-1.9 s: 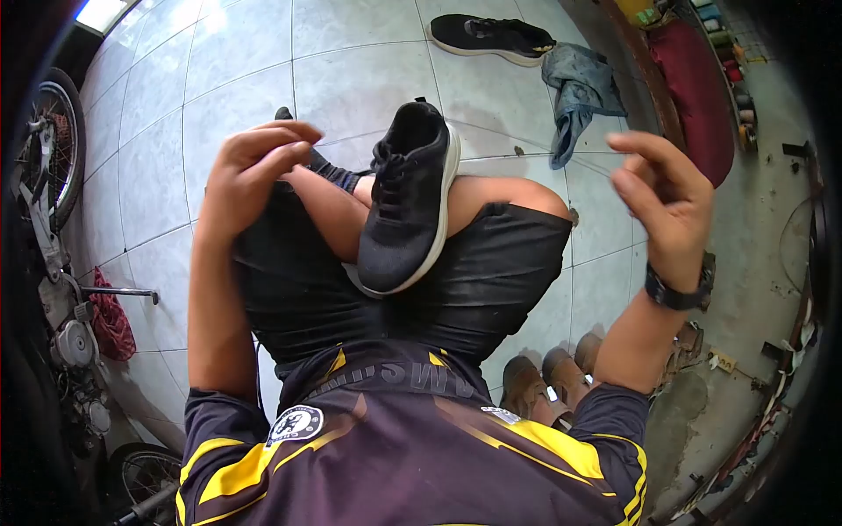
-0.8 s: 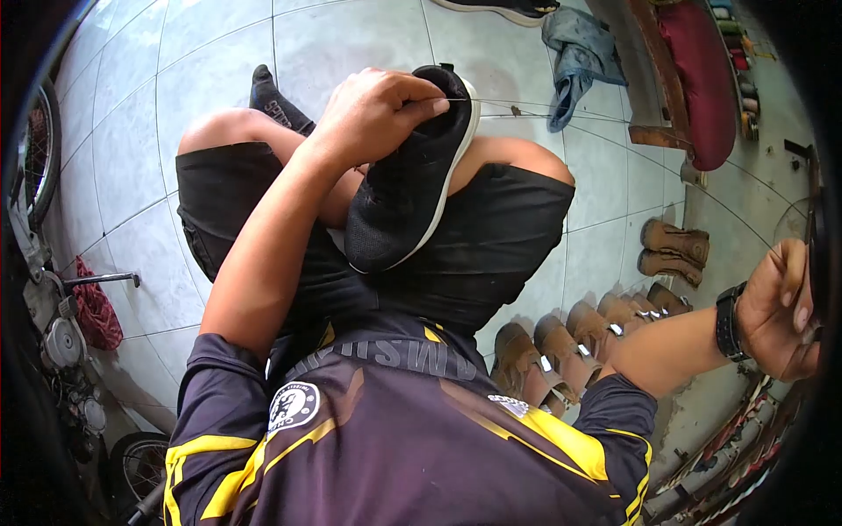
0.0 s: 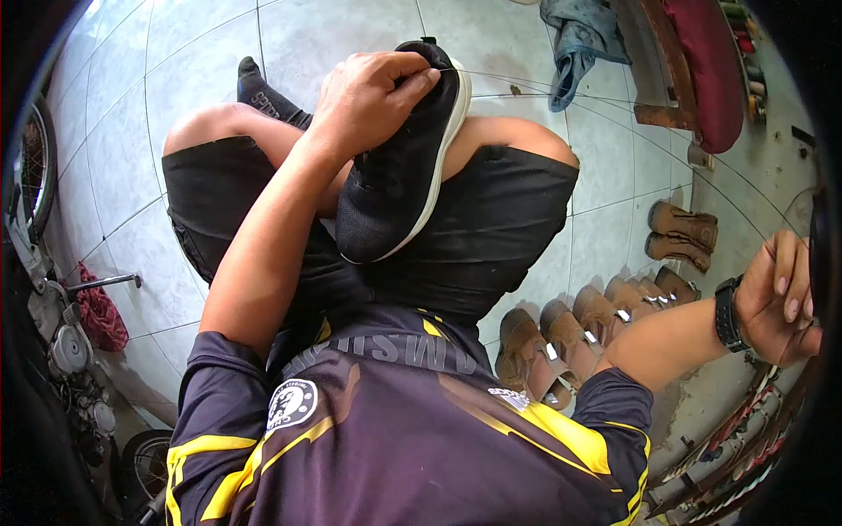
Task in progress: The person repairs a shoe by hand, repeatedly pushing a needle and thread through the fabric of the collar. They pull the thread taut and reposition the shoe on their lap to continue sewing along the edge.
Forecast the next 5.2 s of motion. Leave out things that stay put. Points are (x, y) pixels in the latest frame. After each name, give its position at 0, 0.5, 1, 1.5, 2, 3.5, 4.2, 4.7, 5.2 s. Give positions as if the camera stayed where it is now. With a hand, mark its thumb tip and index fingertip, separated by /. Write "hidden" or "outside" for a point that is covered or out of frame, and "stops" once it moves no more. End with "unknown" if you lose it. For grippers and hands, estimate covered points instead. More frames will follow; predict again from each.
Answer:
black sneaker with white sole: (401, 160) (410, 159) (408, 159) (416, 169) (426, 164) (387, 163) (359, 225) (363, 187) (377, 192)
sewing needle with dark thread: (618, 121) (623, 128) hidden hidden hidden hidden hidden (349, 104) (352, 102)
left hand: (431, 75)/(423, 69) (451, 88)/(436, 70) (449, 70)/(440, 47) (458, 87)/(445, 84) (394, 89)/(400, 75) (373, 63)/(382, 41) (310, 171)/(296, 148) (328, 172)/(325, 152) (329, 174)/(333, 155)

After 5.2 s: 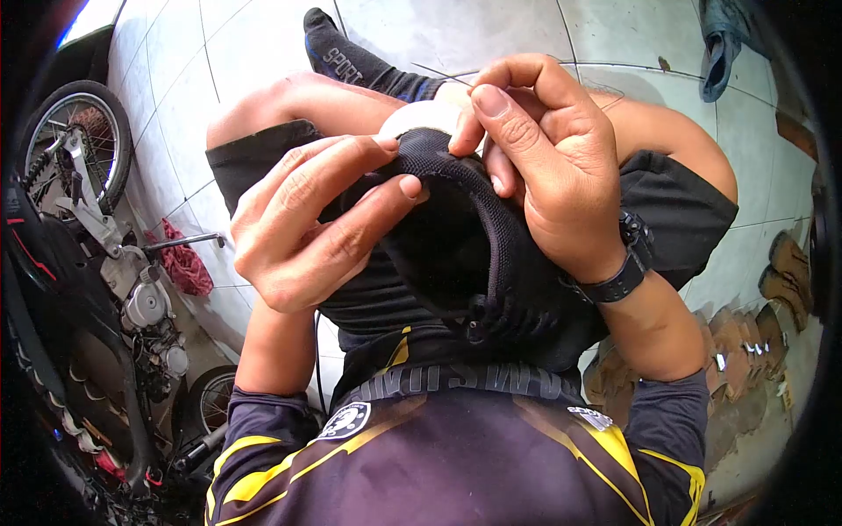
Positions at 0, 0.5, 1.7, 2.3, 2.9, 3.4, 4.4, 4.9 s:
black sneaker with white sole: (484, 239) (485, 245) (475, 250) (474, 248) (521, 245) (519, 225) (515, 225) (505, 227)
sewing needle with dark thread: (443, 75) hidden hidden (435, 81) (532, 112) (526, 121) (509, 113) (497, 119)
left hand: (410, 195)/(411, 175) (403, 203)/(413, 189) (400, 210)/(404, 193) (411, 176)/(397, 163) (473, 137)/(473, 114) (474, 125)/(476, 105) (478, 125)/(477, 107) (472, 126)/(469, 112)

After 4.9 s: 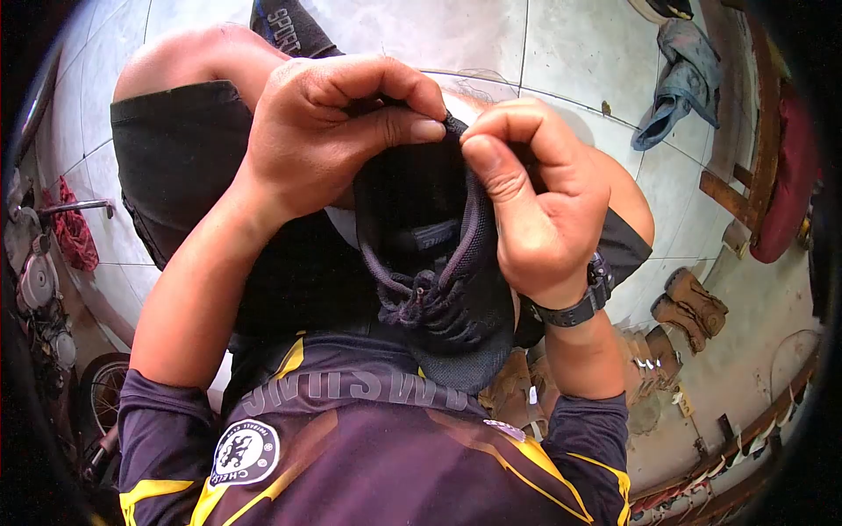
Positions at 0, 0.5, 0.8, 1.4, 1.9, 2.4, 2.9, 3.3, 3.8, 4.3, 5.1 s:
black sneaker with white sole: (434, 250) (434, 252) (427, 247) (443, 241) (440, 241) (437, 235) (435, 235) stops
sewing needle with dark thread: (459, 135) (455, 131) (452, 129) (485, 122) (473, 126) (477, 129) (470, 119) (463, 120) (467, 117) (465, 128) (465, 124)
right hand: (467, 148)/(473, 144) (445, 160)/(454, 154) (465, 142)/(472, 133) (547, 114)/(537, 79) (530, 148)/(514, 118) (531, 144)/(514, 119) (543, 134)/(503, 96) (525, 130)/(483, 101) (516, 117)/(497, 93) (500, 127)/(482, 114) (516, 119)/(478, 108)

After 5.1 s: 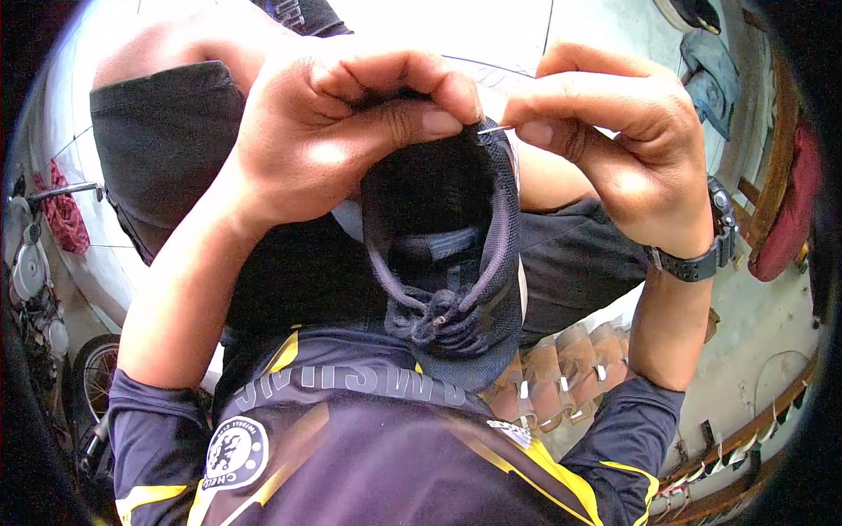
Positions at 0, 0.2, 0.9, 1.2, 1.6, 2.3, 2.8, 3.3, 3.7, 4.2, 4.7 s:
black sneaker with white sole: (447, 256) (445, 256) (437, 258) (439, 267) (437, 265) (413, 307) (387, 348) (390, 359) (385, 375) (408, 347) (415, 359)
sewing needle with dark thread: (495, 129) (490, 130) (447, 133) (476, 133) (437, 148) (414, 166) (312, 257) (342, 244) hidden hidden hidden
left hand: (447, 128)/(457, 115) (447, 131)/(457, 118) (426, 117)/(421, 75) (434, 121)/(419, 64) (432, 118)/(404, 47) (427, 127)/(396, 45) (400, 162)/(359, 84) (386, 182)/(361, 87) (383, 177)/(357, 100) (395, 174)/(356, 106) (410, 191)/(374, 127)
right hand: (551, 129)/(514, 114) (525, 134)/(506, 116) (491, 145)/(487, 120) (522, 141)/(516, 121) (492, 139)/(482, 125) (472, 181)/(453, 153) (387, 357)/(376, 365) (412, 248)/(387, 244) (323, 331)/(311, 325) unknown

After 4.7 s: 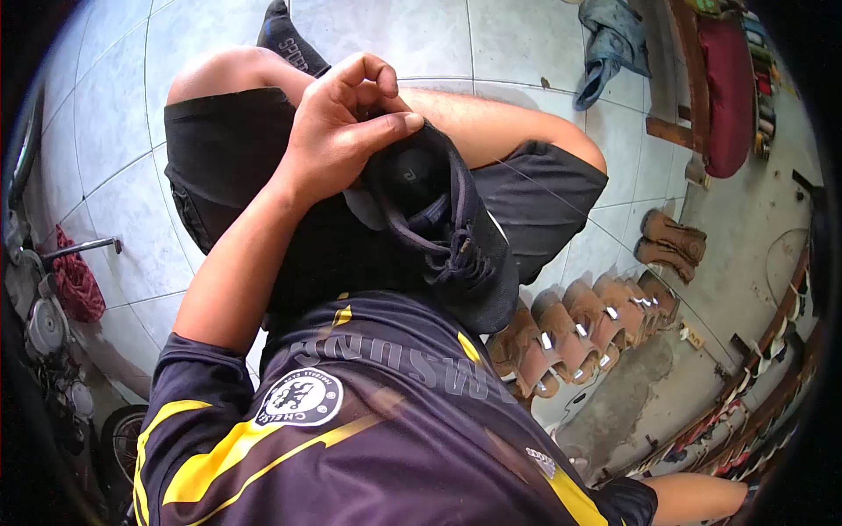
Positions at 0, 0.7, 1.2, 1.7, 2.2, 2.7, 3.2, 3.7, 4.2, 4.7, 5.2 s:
black sneaker with white sole: (441, 224) (436, 217) (445, 186) (450, 176) (439, 174) (427, 177) stops
left hand: (415, 121)/(393, 95) (401, 150)/(403, 126) (404, 141)/(409, 120) (406, 135)/(412, 118) (401, 144)/(394, 124) (393, 142)/(393, 115) (378, 130)/(384, 115) (376, 129)/(390, 112) (391, 118)/(383, 90) (388, 119)/(376, 104) (392, 127)/(379, 103)
right hand: (393, 146)/(363, 129) (392, 145)/(370, 138) (397, 126)/(380, 126) (500, 80)/(496, 66) (478, 101)/(473, 89) (426, 152)/(426, 108) (424, 139)/(420, 111) (428, 127)/(423, 107) (425, 130)/(420, 118) (423, 129)/(423, 112) (427, 116)/(431, 100)

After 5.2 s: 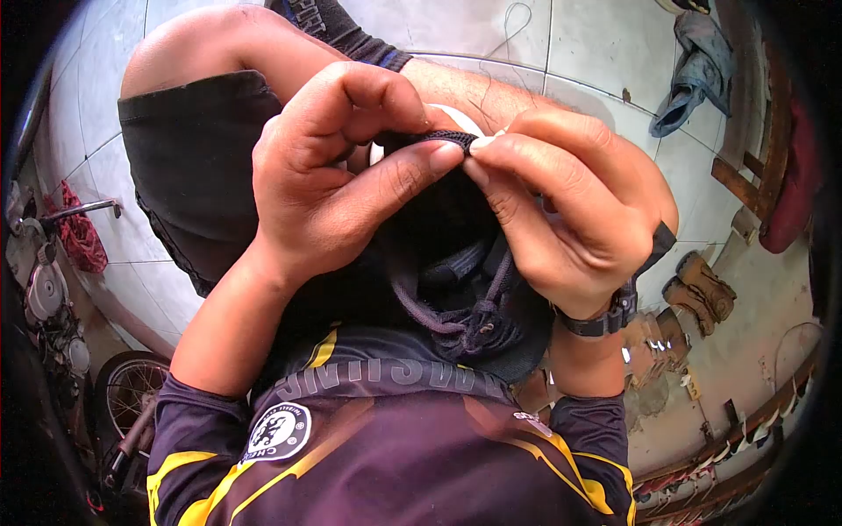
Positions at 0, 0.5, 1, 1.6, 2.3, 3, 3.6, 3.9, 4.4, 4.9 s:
black sneaker with white sole: (467, 260) (460, 262) (475, 257) (478, 241) (473, 232) (467, 231) (460, 233) (450, 233) (449, 240) (438, 240)
sewing needle with dark thread: hidden hidden hidden (513, 145) (492, 148) (486, 141) (474, 147) (464, 146) (470, 148) (459, 159)
left hand: (425, 154)/(408, 117) (428, 148)/(388, 132) (437, 158)/(403, 123) (429, 148)/(391, 118) (430, 143)/(386, 112) (425, 141)/(384, 114) (432, 144)/(381, 105) (424, 140)/(361, 99) (426, 139)/(364, 99) (438, 143)/(374, 95)
right hand: (486, 154)/(501, 138) (479, 167)/(485, 143) (535, 141)/(520, 118) (544, 163)/(533, 135) (572, 168)/(535, 129) (560, 151)/(522, 125) (521, 124)/(504, 114) (510, 124)/(486, 112) (525, 146)/(496, 112) (502, 152)/(491, 119)

